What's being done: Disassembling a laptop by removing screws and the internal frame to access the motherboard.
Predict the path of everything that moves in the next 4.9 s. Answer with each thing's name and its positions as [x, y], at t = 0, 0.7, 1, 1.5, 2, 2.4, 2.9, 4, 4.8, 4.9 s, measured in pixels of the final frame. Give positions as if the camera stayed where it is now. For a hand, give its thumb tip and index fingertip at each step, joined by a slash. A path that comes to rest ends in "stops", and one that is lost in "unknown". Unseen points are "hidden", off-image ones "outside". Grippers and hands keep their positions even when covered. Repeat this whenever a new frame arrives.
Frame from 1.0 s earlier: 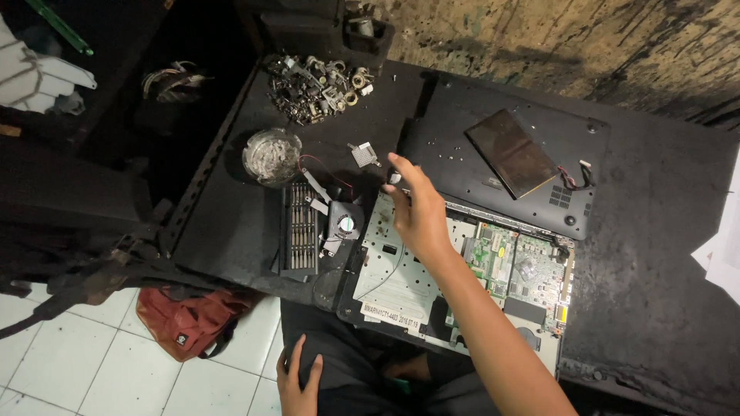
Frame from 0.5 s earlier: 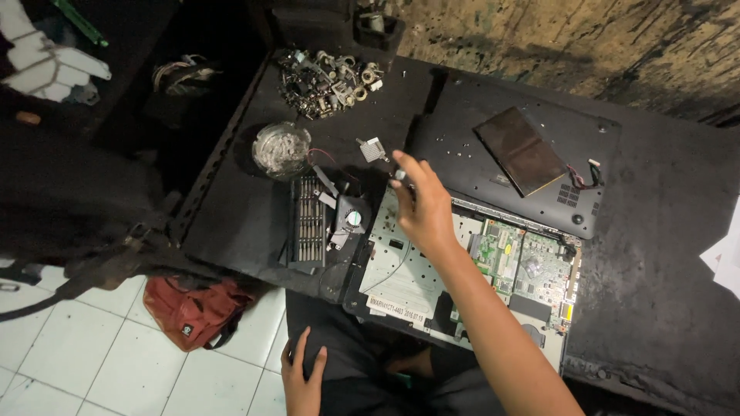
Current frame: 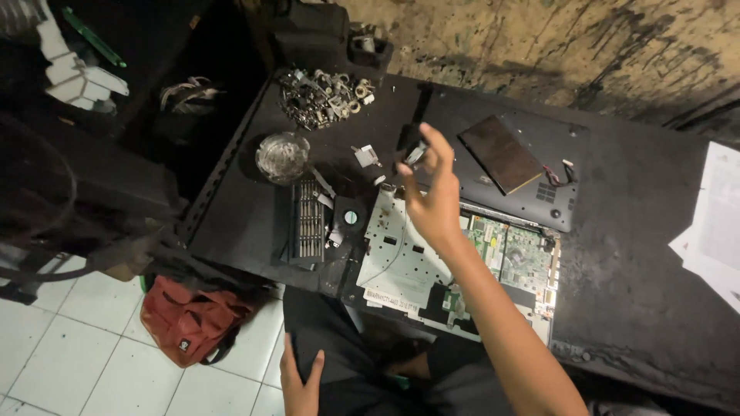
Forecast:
black and silver precision screwdriver: [416, 154] [462, 352] [476, 410] outside [455, 413] [438, 393] [483, 411] [549, 306] [534, 293] [534, 290]
left hand: [318, 350]/[291, 336] [356, 364]/[363, 352] [424, 292]/[426, 277] [395, 232]/[396, 236] [365, 331]/[374, 313] [387, 328]/[401, 331] [399, 325]/[413, 337] [474, 297]/[469, 298] stops

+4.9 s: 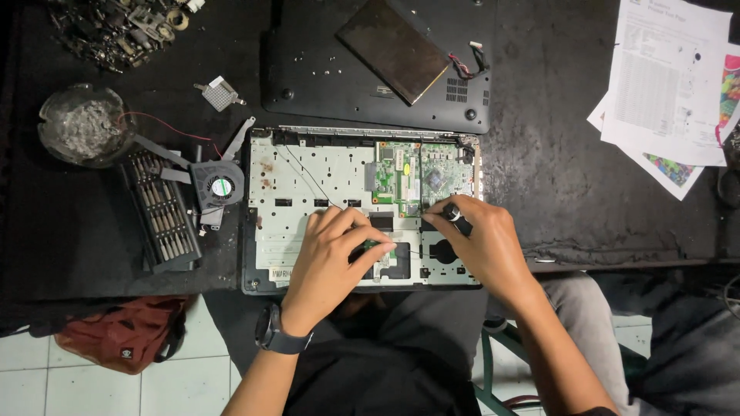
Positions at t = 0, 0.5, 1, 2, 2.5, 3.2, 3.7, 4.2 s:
black and silver precision screwdriver: [456, 217] [455, 208] [453, 203] [448, 196] [444, 196] [465, 156] [387, 47] [335, 15]
right hand: [431, 221]/[429, 215] [429, 217]/[428, 211] [427, 214]/[426, 209] [434, 217]/[435, 213] [428, 217]/[431, 212] [461, 124]/[445, 114] [367, 58]/[410, 8] [321, 33]/outside

